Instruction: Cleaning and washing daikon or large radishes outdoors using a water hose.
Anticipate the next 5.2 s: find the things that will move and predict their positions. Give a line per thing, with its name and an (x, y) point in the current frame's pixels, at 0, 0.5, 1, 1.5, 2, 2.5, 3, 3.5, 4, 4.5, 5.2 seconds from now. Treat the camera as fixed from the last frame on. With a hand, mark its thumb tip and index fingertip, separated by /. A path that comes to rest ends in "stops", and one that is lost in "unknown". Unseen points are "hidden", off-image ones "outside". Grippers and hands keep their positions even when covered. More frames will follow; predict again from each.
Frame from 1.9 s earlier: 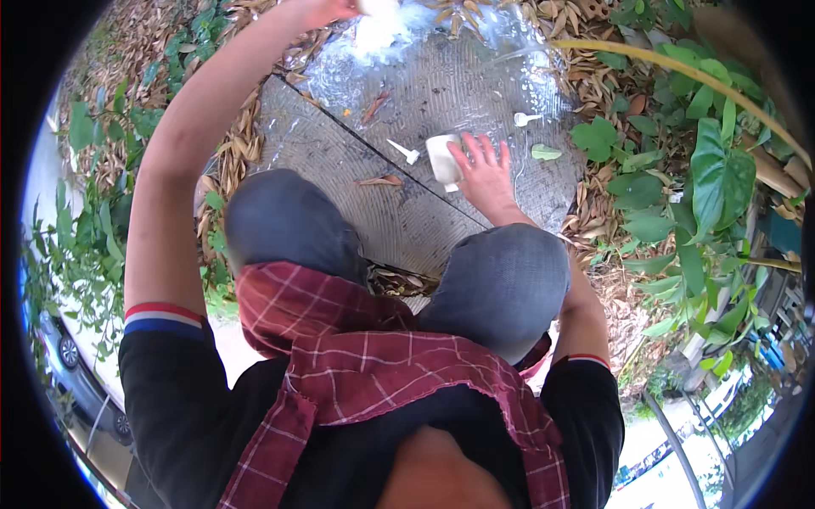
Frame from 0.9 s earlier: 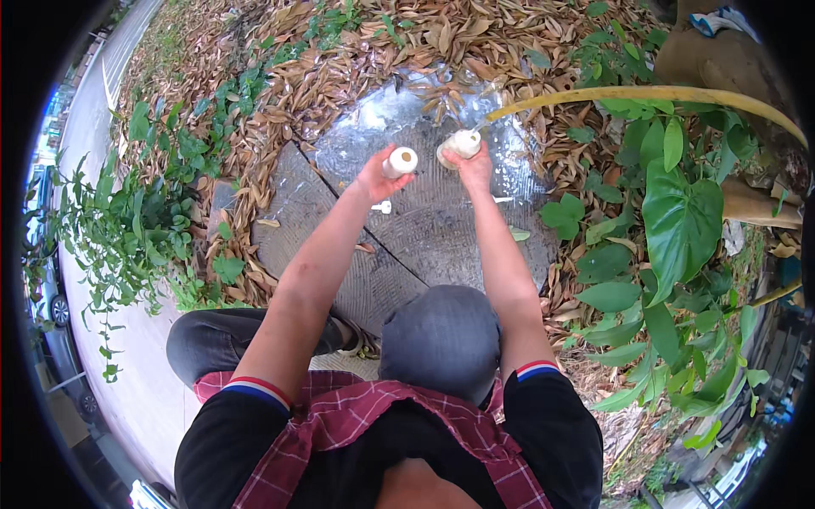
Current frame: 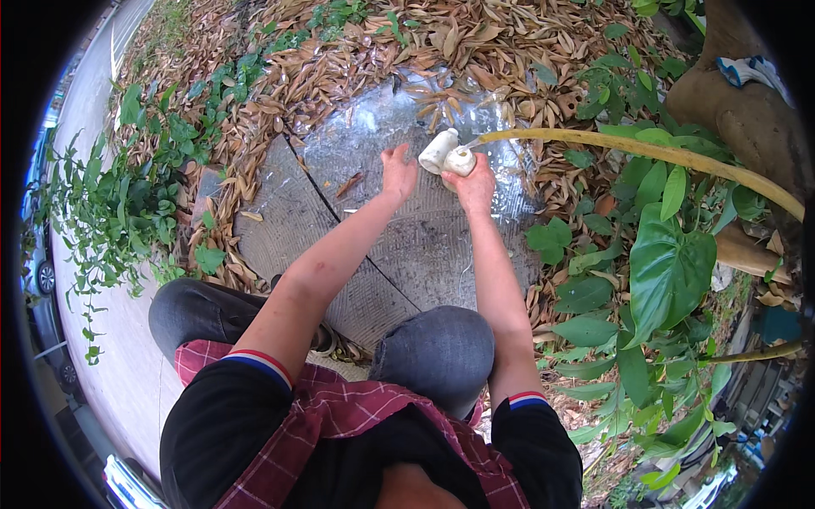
white plastic bottle: (460, 162) (455, 159) (464, 160) (452, 176) (457, 175) (464, 161) (466, 162) (457, 163) (456, 158) (447, 151) (448, 139)
left hand: (428, 159)/(416, 149) (456, 159)/(461, 144) (457, 153)/(465, 145) (452, 164)/(456, 161) (455, 174)/(459, 164) (455, 169)/(456, 160) (422, 125)/(421, 122) (420, 160)/(438, 115) (454, 183)/(461, 143) (443, 172)/(454, 136) (432, 140)/(454, 119)
right hand: (451, 178)/(477, 158) (440, 174)/(464, 149) (449, 171)/(472, 149) (447, 193)/(455, 155) (439, 192)/(457, 156) (445, 172)/(468, 147) (444, 171)/(473, 145) (444, 180)/(469, 141) (473, 160)/(475, 144) (452, 162)/(461, 140) (469, 154)/(470, 144)

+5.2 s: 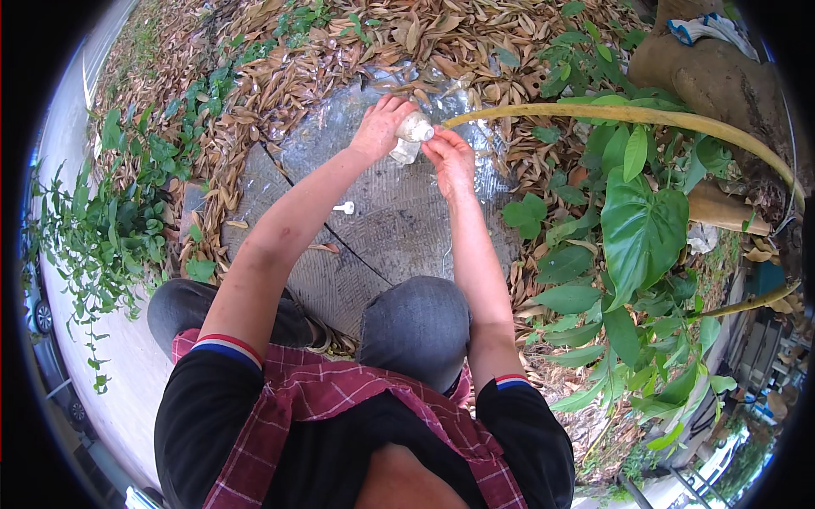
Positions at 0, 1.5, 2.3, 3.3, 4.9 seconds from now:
white plastic bottle: (405, 150) (405, 150) (405, 150) (425, 147) (421, 160)
white plastic bottle: (413, 127) (414, 140) (406, 119) (394, 151) hidden
white pointed nozzle cap: (345, 207) (345, 207) (345, 207) (345, 207) (415, 151)
left hand: (398, 130)/(416, 108) (417, 171)/(432, 143) (420, 143)/(412, 104) (396, 174)/(388, 135) (420, 167)/(412, 140)
right hand: (434, 140)/(434, 130) (424, 140)/(427, 133) (434, 166)/(444, 134) (404, 164)/(433, 139) (458, 180)/(459, 175)

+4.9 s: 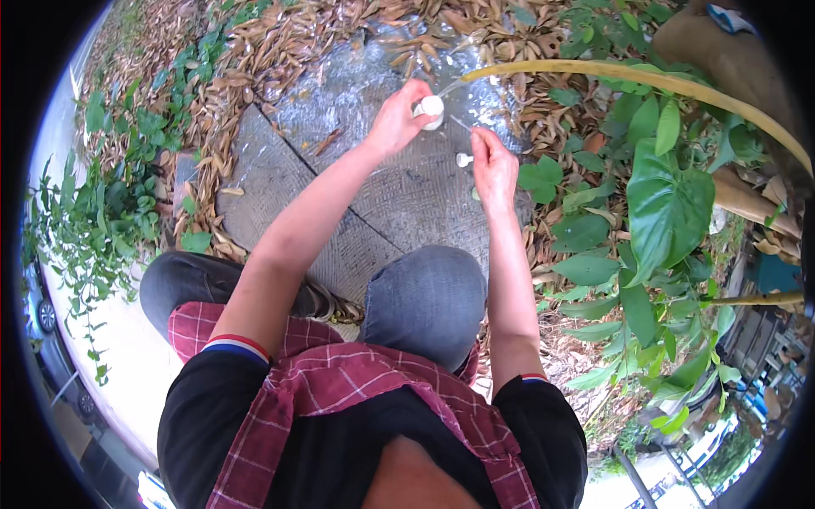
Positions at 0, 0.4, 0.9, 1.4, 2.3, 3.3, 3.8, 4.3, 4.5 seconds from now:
white pointed nozzle cap: (429, 106) (453, 84) (452, 79) (439, 59) (433, 85) (465, 83) (453, 99) (450, 97) (437, 93)
thin metal wire: (466, 127) (523, 138) (529, 147) (492, 142) hidden (481, 110) hidden hidden hidden
left hand: (431, 123)/(422, 95) (448, 99)/(452, 78) (445, 93)/(449, 73) (441, 65)/(443, 64) (433, 71)/(436, 72) (469, 69)/(474, 72) (477, 93)/(481, 99) (481, 99)/(485, 99) (470, 93)/(479, 93)
right hand: (472, 138)/(474, 133) (473, 101)/(474, 95) (468, 96)/(475, 96) (461, 92)/(459, 88) (439, 101)/(442, 92) (467, 109)/(475, 103) (462, 128)/(480, 123) (463, 127)/(478, 126) (452, 132)/(468, 131)

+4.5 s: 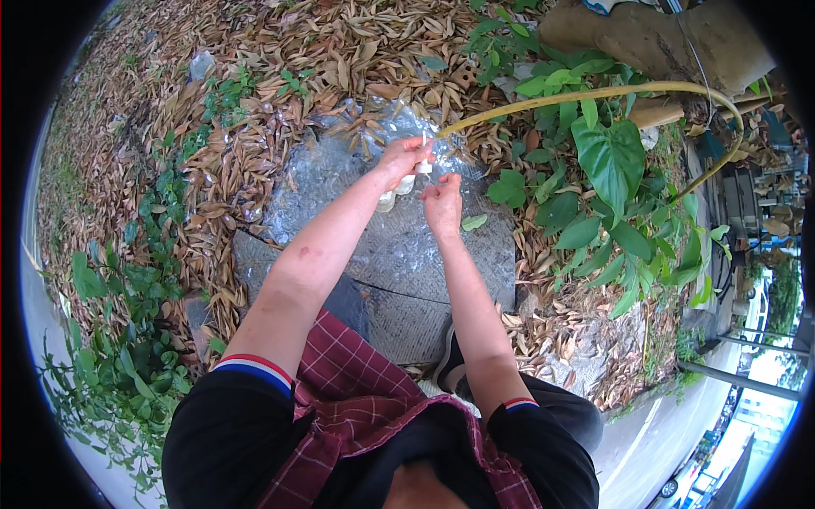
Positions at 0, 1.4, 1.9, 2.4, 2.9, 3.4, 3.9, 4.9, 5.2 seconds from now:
white pointed nozzle cap: (424, 160) hidden hidden hidden (412, 145) (406, 143) (388, 136) stops
thin metal wire: hidden (449, 124) (437, 131) (438, 142) (438, 150) (429, 165) (409, 157) (456, 194) hidden
left hand: (433, 148)/(438, 145) (427, 161)/(423, 157) (417, 153)/(417, 148) (420, 154)/(421, 147) (407, 131)/(411, 129) (401, 125)/(406, 122) (384, 119)/(390, 118) (384, 122)/(394, 124) (389, 124)/(398, 128)
right hand: (433, 186)/(444, 180) (428, 145)/(428, 145) (434, 139)/(426, 142) (444, 138)/(438, 143) (443, 162)/(440, 156) (440, 174)/(439, 176) (417, 164)/(419, 165) (417, 157)/(418, 154) (422, 155)/(426, 155)

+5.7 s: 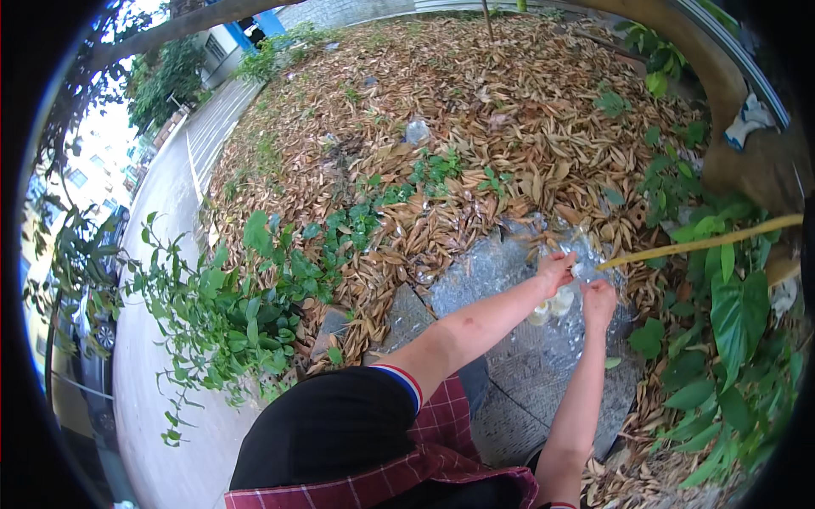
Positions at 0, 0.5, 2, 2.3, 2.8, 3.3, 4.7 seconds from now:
white pointed nozzle cap: (574, 268) (590, 257) (590, 269) (587, 277) (560, 246) (568, 254) (570, 261)
left hand: (585, 257)/(581, 261) (586, 244)/(586, 248) (581, 246)/(588, 252) (581, 253)/(587, 257) (559, 238)/(570, 239) (565, 240)/(572, 241) (571, 250)/(580, 253)
right hand: (590, 282)/(594, 285) (600, 281)/(593, 282) (594, 271)/(603, 269) (586, 275)/(594, 277) (582, 282)/(587, 275) (585, 288)/(585, 284) (579, 290)/(579, 288)

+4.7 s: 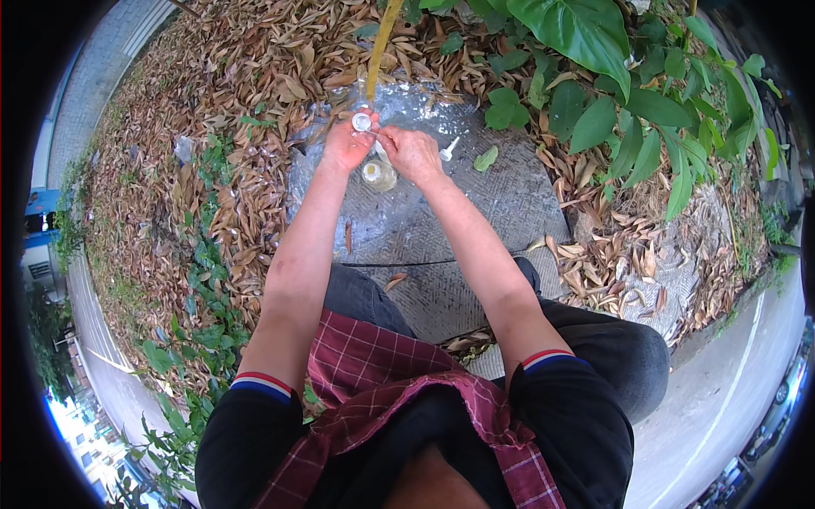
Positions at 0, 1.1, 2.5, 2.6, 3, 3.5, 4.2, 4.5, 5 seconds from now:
white pointed nozzle cap: (360, 122) (354, 120) (355, 117) (362, 118) (363, 114) (368, 116) (346, 141) (372, 223) (397, 244)
left hand: (352, 113)/(362, 108) (331, 104)/(348, 101) (334, 101)/(351, 97) (338, 102)/(355, 99) (341, 102)/(355, 101) (349, 101)/(357, 100) (348, 132)/(348, 126) (381, 212)/(385, 208) (357, 101)/(367, 112)
right hand: (380, 139)/(381, 136) (380, 131)/(375, 124) (382, 134)/(377, 129) (389, 130)/(385, 125) (392, 131)/(389, 127) (391, 135)/(389, 133) (365, 111)/(362, 108) (388, 104)/(377, 120) (383, 123)/(365, 134)

